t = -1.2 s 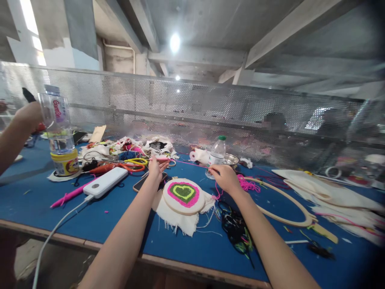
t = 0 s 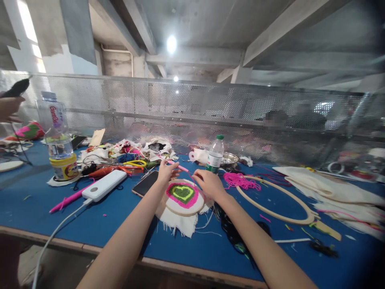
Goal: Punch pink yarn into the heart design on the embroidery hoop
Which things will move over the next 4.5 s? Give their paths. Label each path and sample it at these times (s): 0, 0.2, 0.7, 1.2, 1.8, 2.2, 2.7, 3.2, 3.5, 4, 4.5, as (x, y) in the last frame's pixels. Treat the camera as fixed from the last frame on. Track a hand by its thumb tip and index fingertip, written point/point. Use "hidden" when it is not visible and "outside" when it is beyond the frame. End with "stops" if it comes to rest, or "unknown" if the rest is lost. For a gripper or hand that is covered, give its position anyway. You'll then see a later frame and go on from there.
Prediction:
light pink punch needle: (179, 167) (177, 166) (154, 162) (176, 166) (184, 170) (182, 167) (178, 169) (183, 165) (182, 165) (179, 167) (176, 168)
left hand: (180, 162)/(172, 160) (179, 162)/(168, 158) (150, 156)/(144, 159) (179, 156)/(180, 160) (192, 169)/(196, 171) (188, 164)/(191, 168) (184, 159)/(183, 163) (179, 156)/(179, 159) (178, 156)/(177, 159) stops
right hand: (193, 176)/(194, 181) (195, 175)/(194, 181) (220, 164)/(217, 168) (204, 170)/(202, 170) (203, 164)/(203, 165) (209, 162)/(209, 159) (206, 162)/(204, 166) (183, 187)/(181, 181) (199, 166)/(201, 180) (208, 158)/(207, 172) (200, 169)/(202, 177)

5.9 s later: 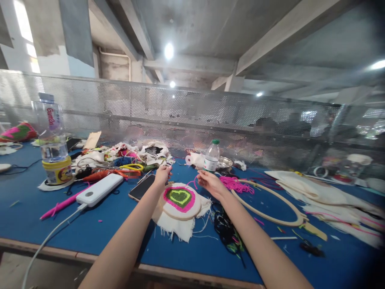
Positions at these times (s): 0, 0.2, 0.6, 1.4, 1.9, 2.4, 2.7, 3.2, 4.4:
light pink punch needle: (167, 171) (166, 171) (161, 167) (167, 174) hidden hidden hidden hidden (169, 184)
thin wire needle threader: hidden hidden hidden (210, 154) (200, 154) (202, 145) (202, 145) (202, 145) (195, 175)
left hand: (173, 167)/(173, 170) (171, 167)/(172, 168) (168, 164)/(168, 167) (179, 175)/(180, 177) (182, 183)/(179, 184) (177, 184)/(183, 177) (175, 185)/(181, 175) (173, 175)/(179, 166) (143, 178)/(149, 174)
right hand: (198, 173)/(198, 175) (194, 176)/(192, 176) (206, 180)/(206, 181) (197, 174)/(196, 174) (195, 177)/(193, 177) (198, 174)/(195, 173) (199, 175)/(196, 174) (199, 175)/(196, 174) (203, 184)/(202, 187)

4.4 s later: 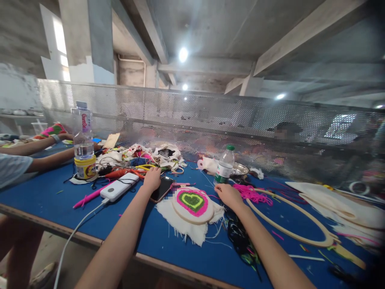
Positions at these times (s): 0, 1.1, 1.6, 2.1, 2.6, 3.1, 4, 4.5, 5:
light pink punch needle: (181, 185) (181, 185) (181, 185) (181, 185) (181, 185) (181, 185) (181, 185) (181, 185) (187, 163)
black yarn bundle: (241, 239) (241, 239) (241, 239) (241, 239) (243, 241) (245, 246) (252, 239) (259, 246) (258, 245)
left hand: (157, 178)/(162, 174) (162, 167)/(161, 168) (174, 170)/(173, 170) (159, 162)/(160, 167) (126, 153)/(124, 151) (109, 148)/(105, 148) (147, 161)/(141, 164) (129, 149)/(123, 148) (193, 166)/(188, 163)
right hand: (216, 188)/(215, 192) (217, 197)/(219, 199) (216, 195)/(219, 197) (211, 186)/(210, 183) (147, 184)/(145, 181) (141, 174)/(140, 176) (166, 178)/(167, 171) (180, 171)/(180, 164) (183, 182)/(182, 180)

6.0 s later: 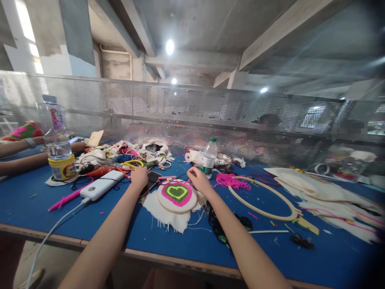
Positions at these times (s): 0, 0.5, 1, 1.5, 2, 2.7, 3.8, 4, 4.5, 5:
left hand: (147, 172)/(147, 174) (180, 173)/(185, 170) unknown
right hand: (188, 173)/(188, 175) (178, 201)/(179, 204) (174, 205)/(177, 206) (176, 205)/(177, 206) (175, 205)/(177, 206) (185, 172)/(184, 175) (184, 174)/(182, 177) (186, 172)/(185, 175) (180, 175)/(179, 178) (181, 174)/(180, 178)

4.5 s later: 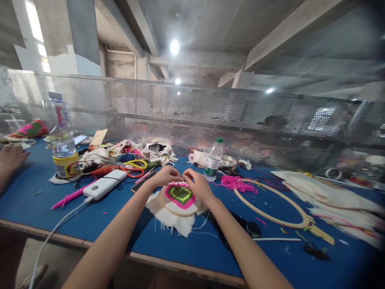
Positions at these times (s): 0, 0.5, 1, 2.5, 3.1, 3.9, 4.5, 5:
left hand: (185, 179)/(180, 182) (177, 180)/(174, 184) (178, 174)/(175, 179) (178, 172)/(178, 174) (182, 170)/(179, 174) (182, 168)/(179, 172) (181, 168)/(181, 170) (180, 167)/(181, 169)
right hand: (185, 176)/(183, 179) (185, 175)/(185, 178) (187, 174)/(187, 176) (185, 180)/(184, 181) (189, 177)/(188, 179) (180, 181)/(181, 170) (185, 172)/(186, 171) (183, 176)/(181, 176)

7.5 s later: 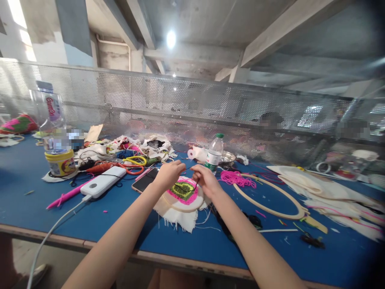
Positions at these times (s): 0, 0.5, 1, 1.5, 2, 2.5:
left hand: (184, 169)/(184, 171) (183, 167)/(181, 168) (179, 173)/(180, 176) (180, 167)/(184, 168) (181, 172)/(184, 173) (178, 174)/(183, 173)
right hand: (192, 167)/(194, 170) (185, 172)/(187, 175) (182, 177)/(184, 182) (186, 172)/(185, 175) (192, 172)/(192, 177) (181, 180)/(182, 185)

